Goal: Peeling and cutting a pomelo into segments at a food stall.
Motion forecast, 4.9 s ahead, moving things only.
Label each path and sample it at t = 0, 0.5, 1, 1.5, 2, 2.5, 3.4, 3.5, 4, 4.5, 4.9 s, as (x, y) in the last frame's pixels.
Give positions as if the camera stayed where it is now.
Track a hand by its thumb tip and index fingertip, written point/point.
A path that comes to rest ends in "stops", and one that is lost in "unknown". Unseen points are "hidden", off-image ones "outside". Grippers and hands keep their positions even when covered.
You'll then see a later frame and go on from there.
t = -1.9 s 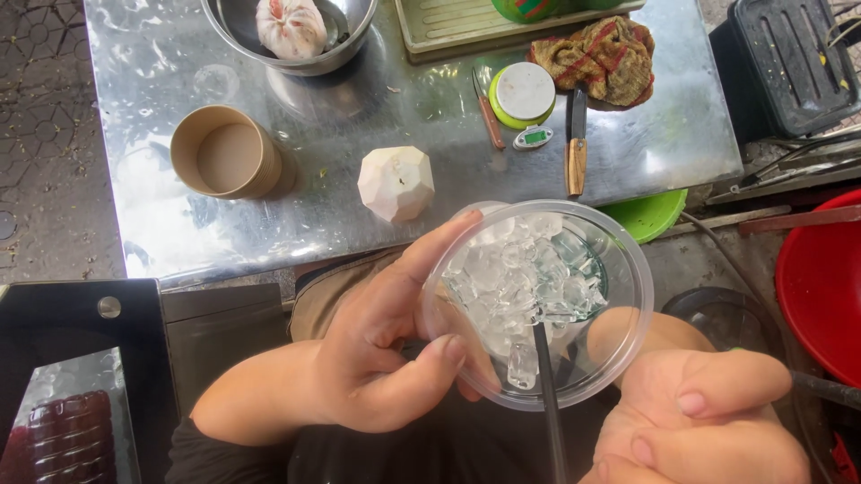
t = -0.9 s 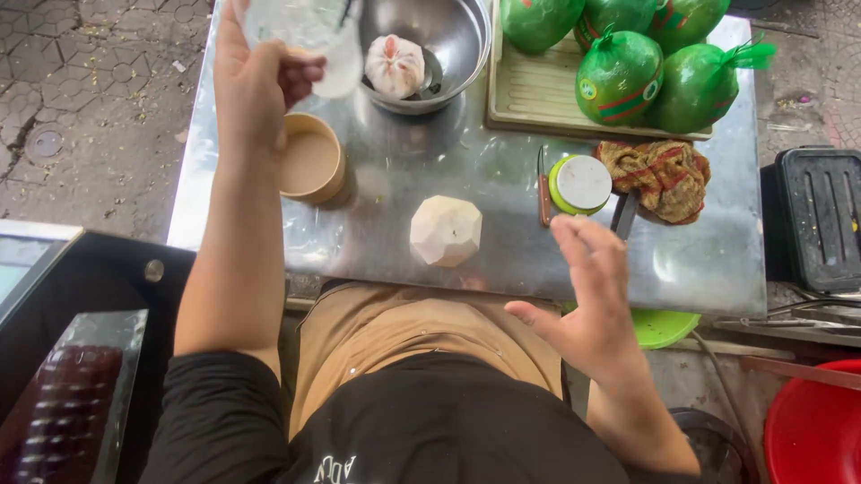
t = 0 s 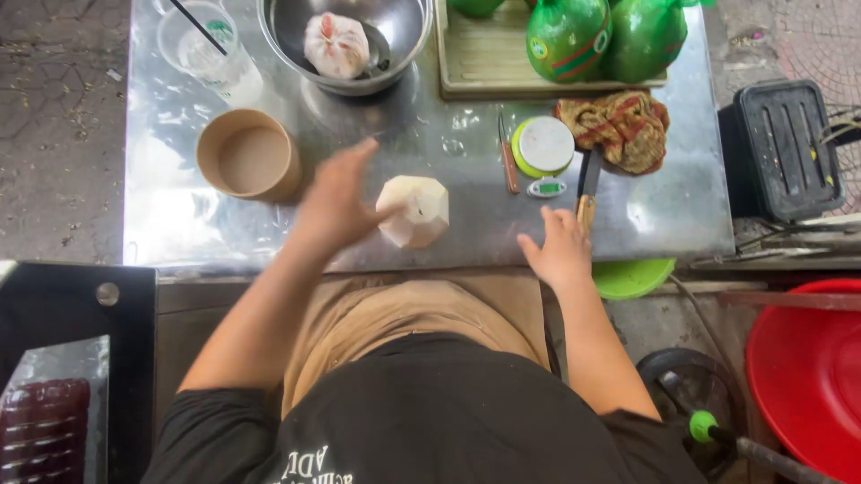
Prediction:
white pith-covered pomelo: (413, 211) (423, 185) (395, 157) (417, 177) (415, 181) (408, 180) (414, 176) (416, 184) (413, 184) (399, 188) (406, 206)
large knife with light wooden handle: (588, 192) (588, 192) (606, 192) (583, 222) (477, 205) (440, 195) (446, 187) (448, 197) (434, 173) (464, 200) (461, 229)
broad slice of pomelo peel: hidden hidden hidden hidden hidden hidden hidden hidden (442, 139) (455, 154) (455, 154)
left hand: (394, 203)/(365, 139) (418, 210)/(409, 134) (414, 163)/(384, 108) (424, 200)/(403, 129) (424, 213)/(391, 130) (427, 216)/(376, 138) (429, 211)/(384, 141) (428, 211)/(384, 141) (425, 210)/(388, 143) (400, 208)/(383, 156) (418, 236)/(409, 188)
right hand: (519, 243)/(540, 210) (490, 209)/(507, 176) (567, 220)/(602, 193) (569, 233)/(573, 225) (482, 222)/(473, 208) (453, 222)/(458, 203) (450, 204)/(458, 198) (450, 208)/(457, 201) (443, 194)/(444, 179) (474, 211)/(464, 208) (467, 244)/(472, 224)

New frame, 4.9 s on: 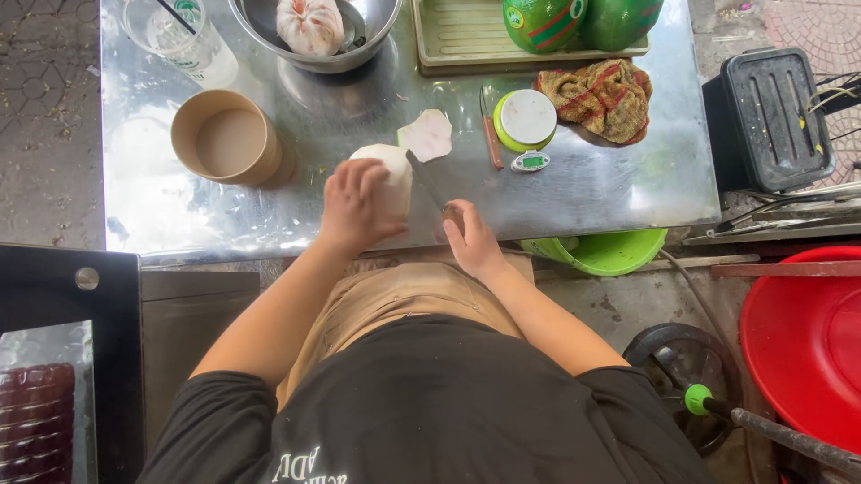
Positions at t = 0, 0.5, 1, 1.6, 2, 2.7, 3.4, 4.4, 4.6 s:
white pith-covered pomelo: (381, 183) (377, 182) (378, 184) (380, 183) (381, 185) (376, 179) (384, 178) (407, 173) (427, 180)
large knife with light wooden handle: (439, 204) (407, 210) (402, 192) (405, 163) (419, 173) (429, 160) (482, 108) (648, 310) (607, 248)
broad slice of pomelo peel: (425, 136) (425, 136) (425, 136) (425, 136) (425, 136) (425, 136) (440, 130) (632, 297) (632, 257)
small strip of pomelo peel: hidden hidden hidden (398, 172) (409, 164) (415, 164) hidden hidden hidden
left hand: (399, 218)/(384, 168) (395, 220)/(355, 146) (396, 220)/(354, 152) (399, 222)/(362, 155) (398, 220)/(362, 156) (397, 211)/(348, 149) (403, 210)/(371, 146) (435, 220)/(453, 191) (436, 207)/(432, 155)
right hand: (448, 223)/(452, 204) (420, 227)/(418, 207) (414, 207)/(413, 188) (411, 177)/(413, 170) (416, 186)/(414, 189) (432, 180)/(438, 157) (447, 141)/(462, 124) (614, 279)/(613, 288) (622, 252)/(617, 260)

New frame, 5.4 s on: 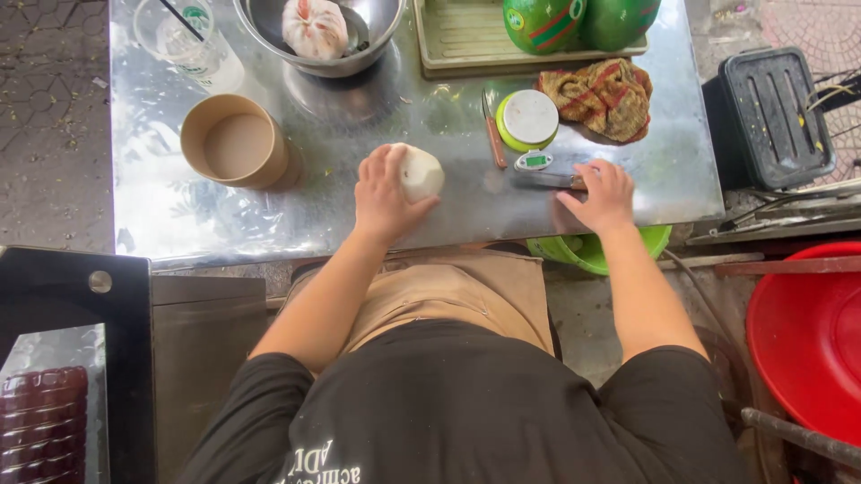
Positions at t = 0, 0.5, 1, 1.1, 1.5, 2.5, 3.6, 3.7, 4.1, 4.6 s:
white pith-covered pomelo: (413, 175) (405, 183) (399, 178) (400, 180) (400, 178) (376, 145) (386, 175) (381, 176) (376, 170) (357, 146)
small knife with reddish-brown handle: (491, 130) (490, 122) (416, 189) (416, 187) (415, 181) (406, 167) (409, 174) (394, 174) (378, 167) (388, 156)
left hand: (434, 210)/(411, 152) (410, 226)/(388, 148) (411, 214)/(384, 146) (412, 213)/(384, 146) (411, 212)/(384, 146) (374, 136)/(370, 131) (379, 214)/(376, 142) (396, 220)/(369, 139) (386, 204)/(356, 134) (357, 138)/(352, 130)
right hand: (558, 197)/(570, 172) (484, 149)/(495, 136) (446, 214)/(431, 179) (446, 214)/(430, 179) (444, 197)/(429, 175) (429, 196)/(413, 167) (441, 192)/(421, 169) (428, 189)/(406, 170) (412, 177)/(386, 166) (410, 180)/(397, 155)

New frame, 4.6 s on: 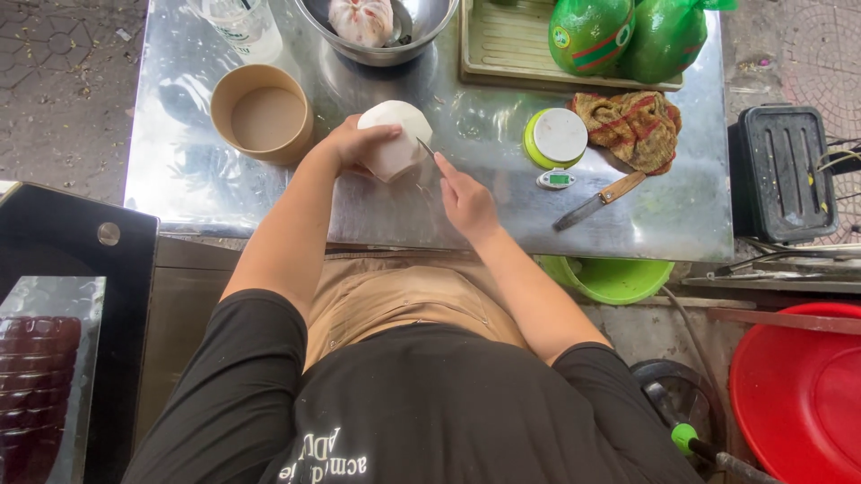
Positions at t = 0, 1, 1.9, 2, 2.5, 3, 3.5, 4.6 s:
white pith-covered pomelo: (394, 140) (406, 183) (406, 150) (402, 140) (388, 121) (396, 153) (397, 179) (415, 143)
small knife with reddish-brown handle: (433, 155) (442, 173) (435, 145) (439, 140) (429, 147) (476, 176) (410, 175) (451, 175)
left hand: (399, 132)/(390, 123) (384, 219)/(405, 148) (414, 171)/(394, 109) (411, 152)/(398, 109) (388, 99)/(383, 118) (391, 165)/(390, 119) (415, 225)/(370, 139) (402, 121)/(408, 135)
right hand: (442, 182)/(435, 155) (464, 195)/(449, 171) (454, 171)/(436, 145) (454, 168)/(440, 139) (429, 175)/(430, 149) (473, 197)/(472, 172) (435, 189)/(415, 177) (456, 200)/(453, 175)

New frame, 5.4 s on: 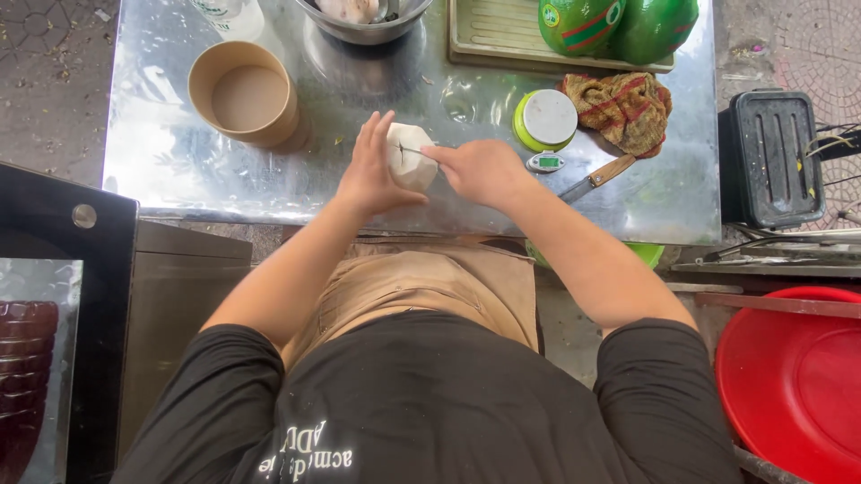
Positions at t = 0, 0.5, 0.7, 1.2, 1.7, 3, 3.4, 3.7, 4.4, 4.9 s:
white pith-covered pomelo: (408, 159) (400, 147) (391, 131) (383, 118) (402, 178) (380, 122) (376, 119) (394, 150) (396, 167) (376, 132)
small knife with reddish-brown handle: (422, 152) (428, 139) (425, 132) (419, 162) (453, 164) (423, 145) (413, 166) (454, 165) (400, 156) (413, 146)
left hand: (420, 207)/(393, 115) (411, 172)/(382, 104) (401, 136)/(375, 103) (377, 90)/(373, 115) (388, 207)/(401, 133) (378, 100)/(375, 114) (372, 93)/(368, 106) (386, 165)/(381, 109) (406, 204)/(380, 127) (381, 124)/(372, 119)
right hand: (444, 168)/(425, 153) (446, 157)/(429, 137) (442, 157)/(428, 130) (426, 179)/(424, 153) (471, 190)/(458, 165) (428, 174)/(427, 146) (418, 191)/(414, 164) (459, 190)/(454, 163) (420, 165)/(401, 162) (428, 174)/(418, 145)

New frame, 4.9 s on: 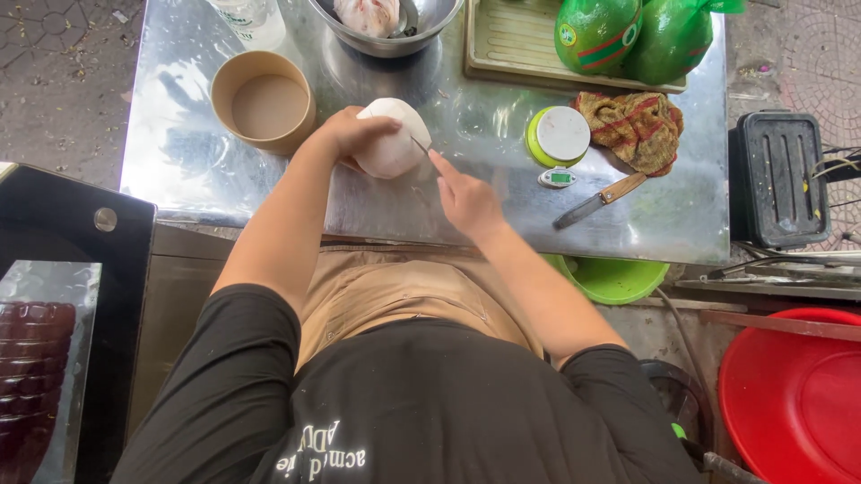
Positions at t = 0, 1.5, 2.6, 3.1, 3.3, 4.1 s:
white pith-covered pomelo: (391, 137) (433, 205) stops
small knife with reddish-brown handle: (428, 152) (462, 194) (455, 193) (458, 185) (457, 184) (448, 190)
left hand: (397, 129)/(388, 124) (420, 243)/(432, 170) stops
right hand: (441, 181)/(432, 151) (471, 198)/(453, 177) (465, 195)/(445, 176) (462, 193)/(435, 187) (462, 192)/(436, 185) (456, 202)/(441, 184)

